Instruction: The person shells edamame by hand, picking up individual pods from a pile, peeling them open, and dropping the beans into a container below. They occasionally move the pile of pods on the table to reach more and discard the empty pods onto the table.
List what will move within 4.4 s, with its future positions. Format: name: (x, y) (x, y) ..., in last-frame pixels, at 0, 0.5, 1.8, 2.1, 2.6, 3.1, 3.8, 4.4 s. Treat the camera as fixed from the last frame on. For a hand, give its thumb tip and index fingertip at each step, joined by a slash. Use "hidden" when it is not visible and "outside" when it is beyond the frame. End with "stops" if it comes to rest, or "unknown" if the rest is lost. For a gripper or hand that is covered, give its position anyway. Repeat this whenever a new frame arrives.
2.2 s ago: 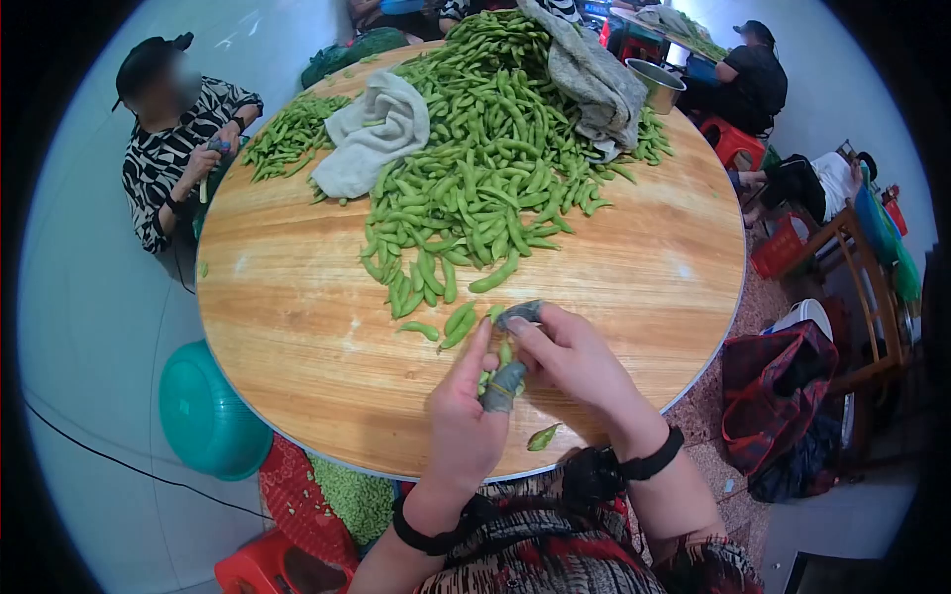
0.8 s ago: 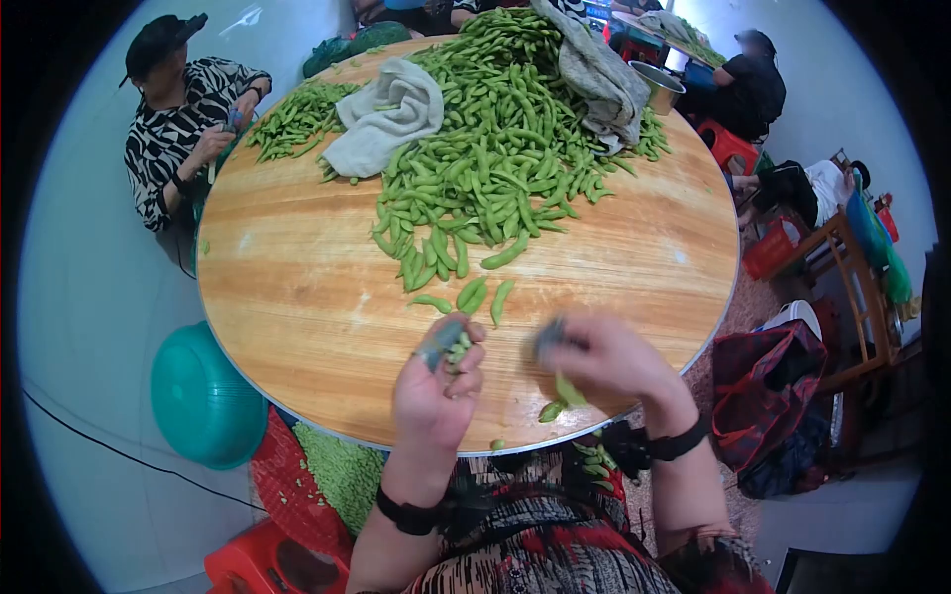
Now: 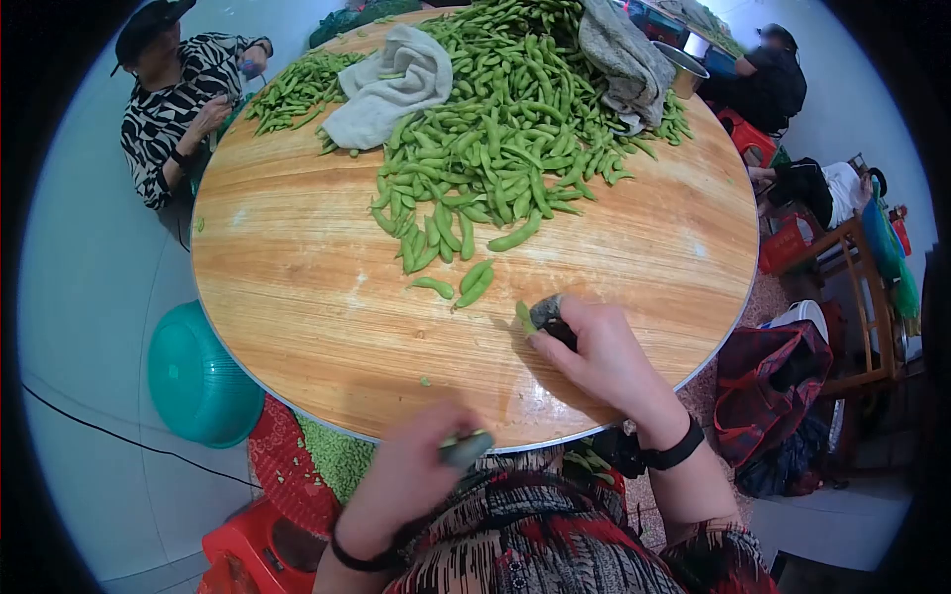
green edamame pod: (525, 318) (504, 367) (508, 343) (506, 356) (554, 389) hidden hidden hidden
green edamame pod: (475, 290) (475, 290) (475, 290) (475, 290) (475, 290) (475, 290) (498, 356) (499, 381)
left hand: (480, 443)/(473, 430) (318, 451)/(311, 443) (528, 368)/(526, 342) (498, 364)/(517, 332) (515, 412)/(559, 349) (396, 330)/(411, 325) (482, 357)/(499, 339) (492, 375)/(496, 366)
right hand: (536, 339)/(555, 328) (515, 386)/(523, 376) (547, 360)/(547, 380) (538, 381)/(544, 402) (537, 347)/(531, 348) (503, 352)/(510, 325) (521, 368)/(523, 393) (523, 386)/(524, 412)

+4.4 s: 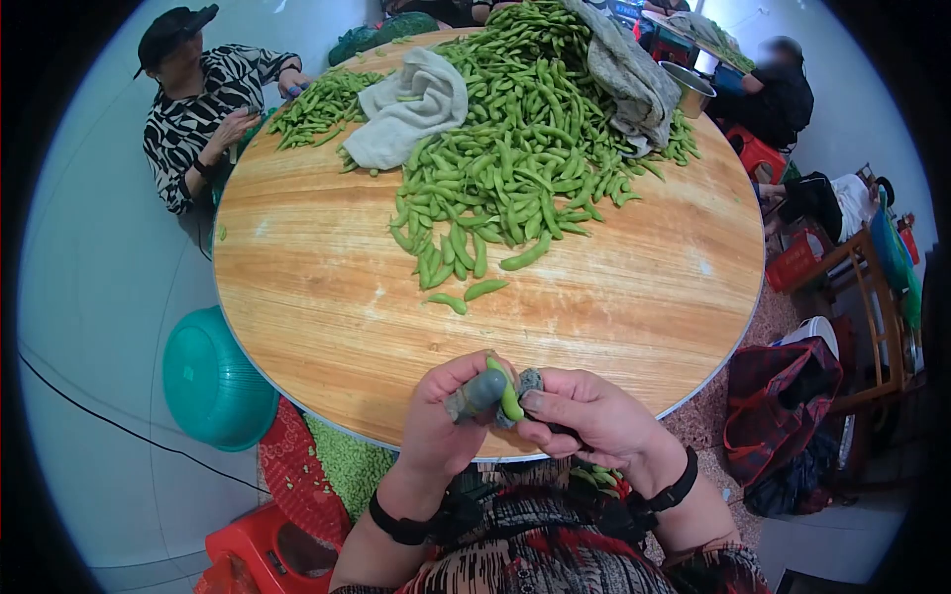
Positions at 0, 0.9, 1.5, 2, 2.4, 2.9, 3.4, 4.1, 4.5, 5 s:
green edamame pod: (507, 391) (487, 348) (507, 398) (506, 398) (463, 393) hidden hidden hidden hidden hidden
curved green edamame pod: (447, 301) (447, 301) (447, 301) (447, 301) (442, 302) (482, 366) (492, 363) (497, 366) (528, 378) (534, 400)
handful of shelled beans: hidden hidden hidden (473, 400) hidden hidden hidden hidden (499, 395) hidden
left hand: (500, 383)/(504, 375) (489, 367)/(497, 331) (490, 375)/(501, 362) (507, 400)/(509, 385) (450, 393)/(455, 365) (467, 379)/(480, 351) (500, 380)/(496, 367) (497, 379)/(505, 353) (510, 399)/(509, 326) (513, 418)/(538, 344)
right hand: (528, 394)/(529, 419) (506, 382)/(520, 385) (520, 408)/(536, 406) (521, 399)/(536, 415) (463, 325)/(483, 329) (496, 368)/(508, 400) (529, 379)/(535, 409) (526, 385)/(535, 410) (528, 344)/(529, 358) (532, 367)/(528, 366)

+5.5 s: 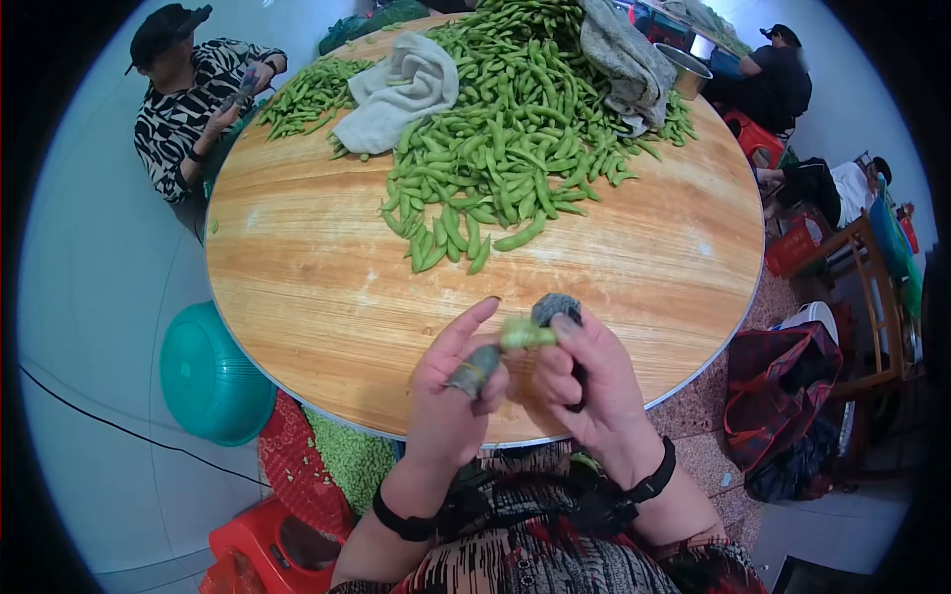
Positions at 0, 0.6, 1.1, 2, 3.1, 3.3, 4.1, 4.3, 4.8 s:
curved green edamame pod: (523, 336) (485, 354) (488, 377) hidden hidden hidden hidden hidden hidden
green edamame pod: (480, 255) (480, 255) (480, 255) (492, 295) (501, 350) (485, 332) (557, 407) (520, 427) (498, 417)
green edamame pod: hidden hidden hidden hidden hidden hidden hidden (534, 287) (523, 369)
small bunch of edamame pods: (443, 238) (443, 238) (443, 238) (443, 238) (443, 238) (443, 238) (492, 253) (522, 256) (522, 256)
handful of shelled beans: hidden (453, 368) hidden hidden (478, 366) (458, 357) (513, 398) (494, 379) (490, 370)
left hand: (495, 356)/(498, 309) (480, 355)/(474, 349) (510, 389)/(510, 364) (485, 354)/(494, 317) (518, 364)/(515, 341) (493, 348)/(486, 320) (547, 404)/(558, 388) (524, 396)/(536, 347) (509, 353)/(515, 355)
right hand: (558, 323)/(547, 325) (520, 374)/(516, 410) (535, 373)/(532, 401) (513, 308)/(529, 321) (532, 361)/(535, 386) (513, 352)/(519, 377) (501, 263)/(516, 257) (549, 293)/(560, 306) (556, 374)/(558, 407)

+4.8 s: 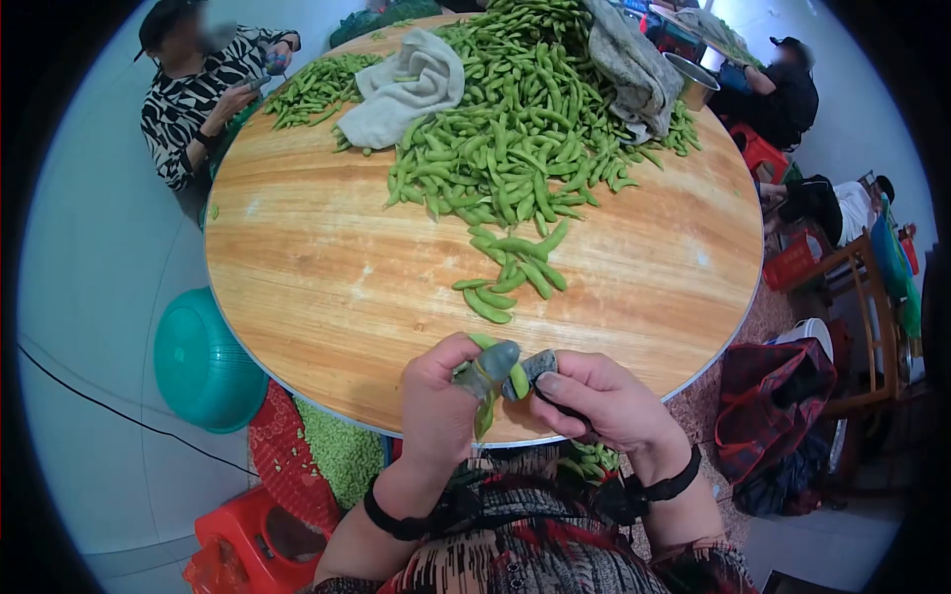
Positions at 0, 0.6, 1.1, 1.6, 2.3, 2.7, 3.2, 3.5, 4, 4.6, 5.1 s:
green edamame pod: (484, 416) (509, 400) (516, 393) (504, 412) stops
green edamame pod: (511, 370) (499, 336) (497, 322) (510, 336) (518, 380) (519, 381) (526, 376) hidden hidden hidden hidden
long green edamame pod: (484, 309) (484, 309) (484, 309) (484, 309) (484, 309) (484, 309) (484, 309) (484, 309) (478, 332) (495, 352) (493, 355)
handful of shelled beans: (479, 369) (475, 359) (483, 345) (481, 360) (485, 362) (487, 363) (408, 374) hidden hidden hidden hidden
left hand: (498, 353)/(504, 355) (515, 362)/(504, 355) (502, 360)/(508, 313) (512, 372)/(498, 295) (537, 391)/(542, 371) (515, 367)/(517, 341) (437, 375)/(443, 355) (266, 423)/(258, 407) (379, 373)/(385, 341) (499, 359)/(500, 347) (518, 375)/(510, 350)
right hand: (544, 376)/(544, 409) (532, 366)/(540, 371) (518, 330)/(525, 336) (524, 339)/(525, 343) (544, 337)/(545, 354) (523, 337)/(530, 347) (554, 339)/(548, 348) (506, 337)/(526, 329) (499, 357)/(521, 362) (535, 376)/(526, 401) (528, 372)/(531, 389)

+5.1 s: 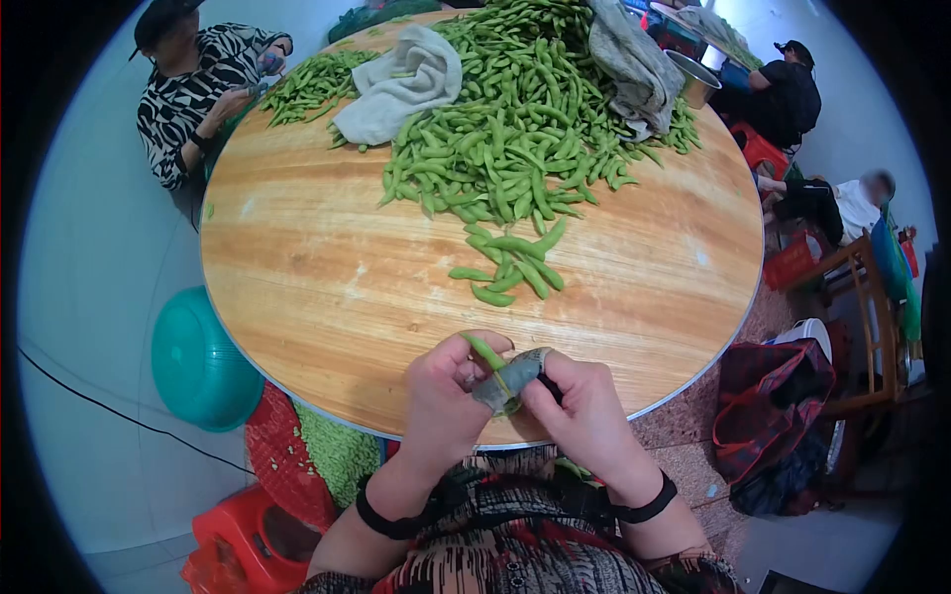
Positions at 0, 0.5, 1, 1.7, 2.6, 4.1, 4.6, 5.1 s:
long green edamame pod: (489, 356) (503, 334) (518, 352) (502, 361) (502, 397) hidden hidden hidden
green edamame pod: (492, 297) (492, 297) (492, 297) (492, 297) (492, 297) (507, 383) (500, 350) (473, 358)
handful of shelled beans: hidden hidden hidden hidden (465, 390) (461, 372) (476, 366) hidden
left hand: (514, 378)/(506, 352) (497, 365)/(512, 322) (500, 363)/(506, 330) (501, 384)/(515, 325) (500, 414)/(503, 386) (498, 360)/(502, 353) (512, 366)/(513, 335) (459, 360)/(472, 326)
right hand: (525, 375)/(527, 392) (518, 369)/(532, 373) (522, 383)/(545, 391) (525, 385)/(543, 397) (508, 412)/(516, 431) (527, 381)/(524, 411) (530, 369)/(538, 385) (479, 275)/(488, 271)

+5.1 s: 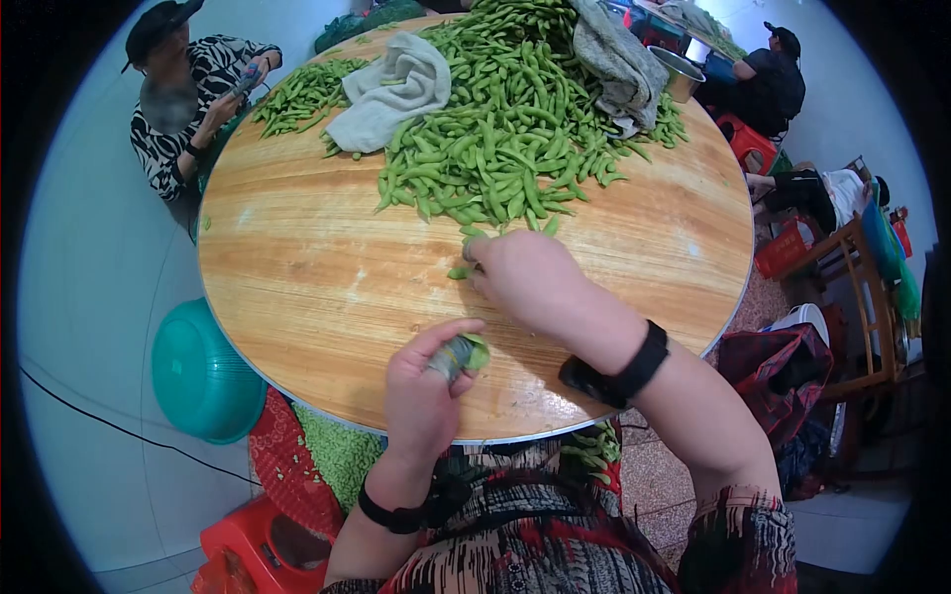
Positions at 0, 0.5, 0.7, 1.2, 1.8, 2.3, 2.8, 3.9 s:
green edamame pod: (474, 353) (525, 414) stops
small green edamame pod: (459, 273) (510, 317) (493, 349) (515, 353) (509, 354) (520, 370) (504, 483) hidden
green edamame pod: (530, 276) (530, 276) (530, 276) (530, 276) (530, 276) (530, 276) (539, 274) (526, 374)
handful of shelled beans: hidden hidden hidden (471, 363) (482, 362) (466, 358) (449, 353) hidden
left hand: (461, 356)/(472, 322) (515, 361)/(523, 314) (521, 352)/(522, 325) (512, 347)/(515, 340) (528, 370)/(519, 346) (508, 373)/(526, 336) (440, 330)/(451, 327) (509, 364)/(515, 346)
right hand: (476, 273)/(485, 270) (527, 338)/(529, 333) (554, 328)/(546, 345) (542, 360)/(541, 391) (533, 371)/(528, 382) (539, 352)/(532, 357) (528, 297)/(556, 291) (542, 365)/(540, 392)

